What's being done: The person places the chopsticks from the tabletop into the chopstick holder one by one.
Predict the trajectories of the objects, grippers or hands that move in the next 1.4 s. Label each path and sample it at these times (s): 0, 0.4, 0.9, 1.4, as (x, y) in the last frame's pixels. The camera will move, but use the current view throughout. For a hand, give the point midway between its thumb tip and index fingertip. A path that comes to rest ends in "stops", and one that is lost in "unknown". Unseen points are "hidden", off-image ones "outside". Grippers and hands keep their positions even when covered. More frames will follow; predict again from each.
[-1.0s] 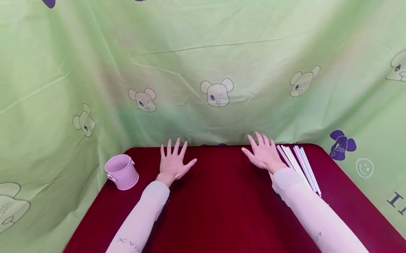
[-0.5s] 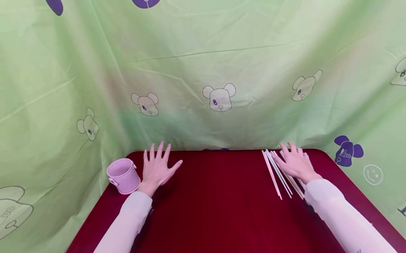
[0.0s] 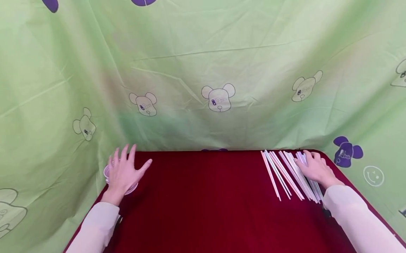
left hand: (145, 153) (128, 159) (120, 164) (118, 167)
right hand: (306, 155) (316, 159) (322, 168) unknown

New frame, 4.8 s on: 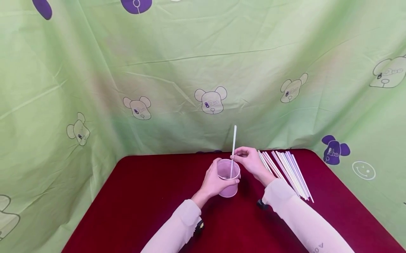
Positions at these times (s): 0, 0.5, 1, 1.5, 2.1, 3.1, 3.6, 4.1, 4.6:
pale green chopstick: hidden hidden hidden hidden (302, 177) (302, 177) (297, 178) (296, 175) (284, 158)
left hand: (235, 170) (233, 170) (227, 174) stops
right hand: (236, 156) (235, 163) (242, 157) (276, 148) (308, 162) (304, 172) (301, 175) (301, 172) (291, 153)

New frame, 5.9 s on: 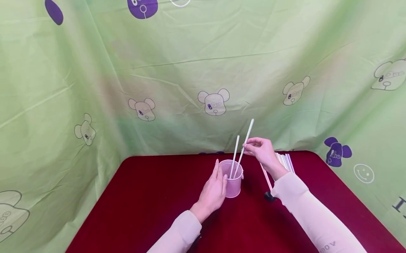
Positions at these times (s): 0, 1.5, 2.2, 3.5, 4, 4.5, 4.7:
pale green chopstick: (244, 148) (231, 157) stops
right hand: (249, 145) (235, 160) (262, 153) (303, 169) (301, 172) (296, 174) (296, 175)

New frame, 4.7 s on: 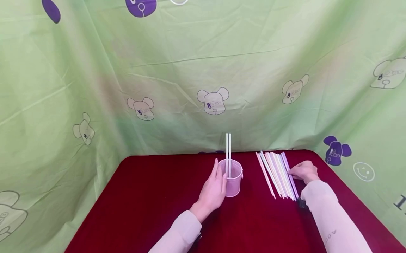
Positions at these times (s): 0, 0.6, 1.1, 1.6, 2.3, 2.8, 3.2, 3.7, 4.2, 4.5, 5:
lavender chopstick: (291, 175) (291, 174) (277, 153) (260, 141) (243, 148) (238, 152) (235, 152) (232, 153) (230, 155) stops
right hand: (296, 174) (296, 169) (283, 151) (265, 139) (247, 147) (241, 154) (240, 154) (236, 155) (233, 159) (232, 161) (245, 154)

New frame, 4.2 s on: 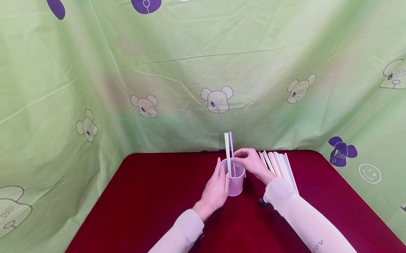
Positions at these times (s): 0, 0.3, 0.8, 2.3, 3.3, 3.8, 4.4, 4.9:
right hand: (237, 158) (235, 160) (249, 154) (295, 163) (295, 169) stops

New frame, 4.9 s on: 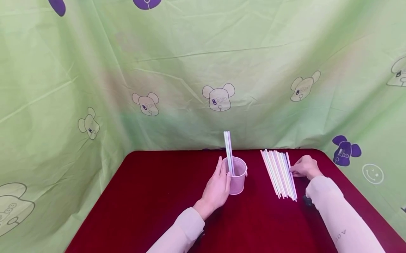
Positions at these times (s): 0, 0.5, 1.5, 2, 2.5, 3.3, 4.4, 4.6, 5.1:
pale yellow chopstick: (292, 176) (294, 173) (268, 142) (256, 136) (245, 146) (237, 151) (232, 153) stops
right hand: (297, 171) (298, 170) (274, 137) (263, 133) (251, 143) (242, 154) (236, 157) (237, 157) (250, 147)

